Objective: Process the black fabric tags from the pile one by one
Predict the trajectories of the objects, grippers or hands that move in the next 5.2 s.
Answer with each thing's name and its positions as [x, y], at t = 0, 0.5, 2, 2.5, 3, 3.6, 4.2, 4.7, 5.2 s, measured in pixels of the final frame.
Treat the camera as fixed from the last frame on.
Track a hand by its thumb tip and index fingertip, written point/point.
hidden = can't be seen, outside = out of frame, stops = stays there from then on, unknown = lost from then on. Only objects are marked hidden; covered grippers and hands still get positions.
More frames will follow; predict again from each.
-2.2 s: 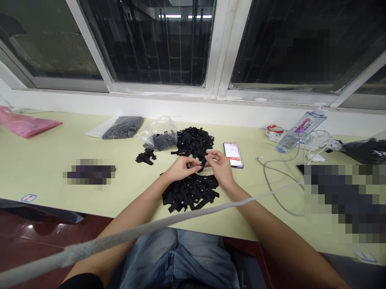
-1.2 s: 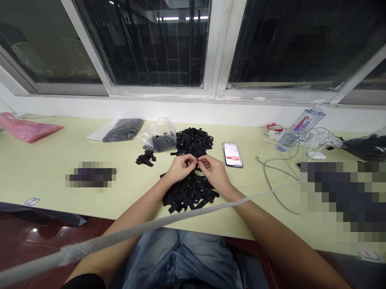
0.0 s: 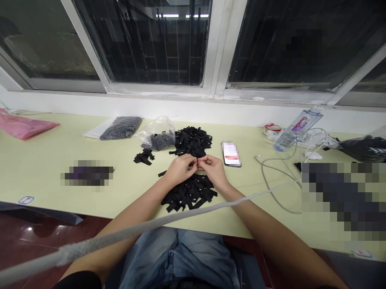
left hand: [196, 165]/[196, 166] [196, 165]/[195, 167] [194, 159]/[194, 160] [194, 156]/[193, 159] [193, 155]/[193, 158] [197, 158]/[196, 159] [198, 160]/[197, 161] [195, 156]/[195, 160] [198, 159]/[198, 165]
right hand: [198, 162]/[198, 162] [198, 165]/[198, 165] [199, 160]/[203, 160] [201, 158]/[202, 157] [200, 157]/[201, 156] [200, 158]/[198, 157] [200, 159]/[203, 156] stops

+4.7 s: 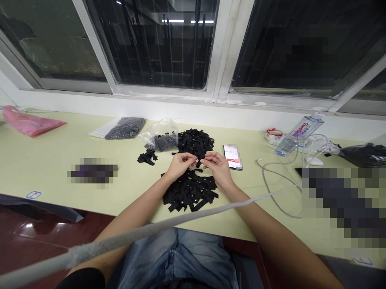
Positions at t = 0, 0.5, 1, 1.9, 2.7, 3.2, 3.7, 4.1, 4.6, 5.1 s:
black fabric tag: [198, 163] [200, 165] [200, 168] [200, 167] [200, 167] [199, 165] [192, 154] hidden hidden hidden
black fabric tag: hidden hidden hidden hidden hidden hidden hidden hidden [200, 164] [203, 156]
left hand: [198, 158]/[197, 161] [201, 161]/[201, 166] [202, 164]/[200, 168] [203, 164]/[199, 170] [199, 164]/[198, 169] [199, 164]/[198, 167] [196, 147]/[195, 149] [197, 147]/[193, 151] [189, 177]/[192, 169] [202, 159]/[199, 164]
right hand: [202, 160]/[206, 156] [202, 162]/[206, 157] [201, 163]/[203, 161] [201, 164]/[203, 162] [200, 163]/[203, 160] [200, 162]/[205, 162] [208, 157]/[205, 158] [199, 171]/[197, 165] [204, 161]/[200, 161] [209, 157]/[207, 151]

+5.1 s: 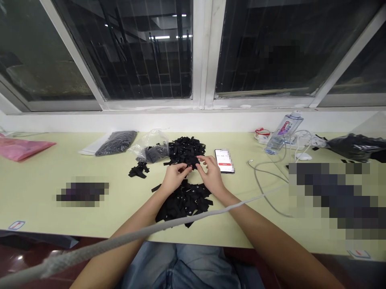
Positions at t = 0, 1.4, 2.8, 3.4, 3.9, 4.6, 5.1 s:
black fabric tag: [194, 165] [193, 170] [192, 173] [191, 172] [189, 170] [190, 167] [190, 167]
left hand: [192, 168]/[191, 173] [190, 170]/[192, 170] [192, 177]/[192, 178] [191, 176]/[192, 175] [187, 169]/[186, 169] [188, 167]/[187, 167] [191, 170]/[190, 170]
right hand: [199, 165]/[196, 159] [194, 169]/[193, 169] [193, 175]/[195, 177] [192, 175]/[194, 177] [193, 171]/[193, 171] [194, 166]/[192, 165] [192, 169]/[192, 167]

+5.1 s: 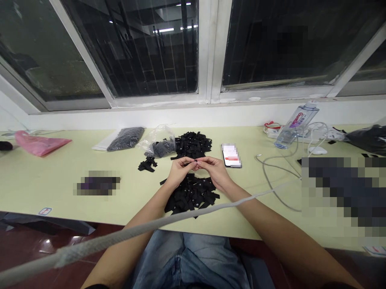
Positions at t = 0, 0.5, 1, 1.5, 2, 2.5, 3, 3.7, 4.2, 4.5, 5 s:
left hand: [197, 163]/[197, 163] [198, 164]/[197, 165] [186, 156]/[187, 158] [195, 163]/[195, 165] [196, 164]/[197, 167] [197, 166]/[198, 168] [196, 165]/[198, 168] [196, 165]/[197, 168] [186, 155]/[191, 157] [188, 156]/[191, 159] [195, 160]/[193, 170]
right hand: [198, 162]/[198, 161] [199, 161]/[201, 159] [200, 160]/[202, 159] [197, 164]/[198, 163] [198, 163]/[200, 163] [198, 165]/[199, 162] [201, 165]/[198, 164] [201, 164]/[199, 163] [203, 158]/[207, 155] [203, 158]/[205, 156] [197, 163]/[200, 163]

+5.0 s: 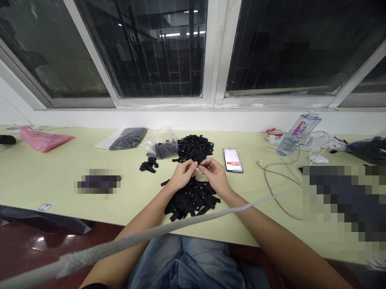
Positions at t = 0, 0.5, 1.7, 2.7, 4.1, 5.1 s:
left hand: [197, 163]/[195, 173] [197, 158]/[193, 168] [188, 176]/[191, 168] [188, 173]/[188, 178] [196, 170]/[196, 168] [194, 169]/[195, 168]
right hand: [199, 166]/[202, 165] [202, 161]/[203, 161] [195, 173]/[193, 174] [202, 164]/[201, 162] [197, 172]/[196, 170] [196, 171]/[195, 170]

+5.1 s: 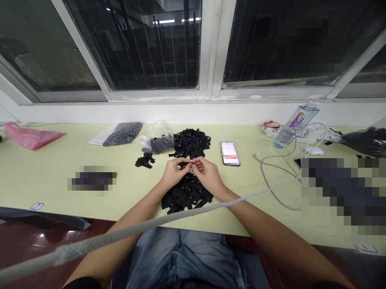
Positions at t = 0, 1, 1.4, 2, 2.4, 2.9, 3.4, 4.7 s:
black fabric tag: [190, 163] [193, 167] [190, 170] [192, 171] [195, 168] [195, 167] [195, 168] [193, 159]
left hand: [191, 164]/[192, 162] [193, 168]/[193, 168] [192, 171]/[193, 171] [189, 171]/[192, 171] [187, 171]/[192, 173] [188, 170]/[192, 172] [191, 168]/[195, 169] [192, 162]/[189, 162]
right hand: [193, 166]/[192, 165] [196, 166]/[195, 167] [195, 168]/[195, 168] [196, 170]/[196, 168] [197, 170]/[198, 171] [197, 169]/[199, 170] [197, 169]/[199, 169] [198, 159]/[199, 157]

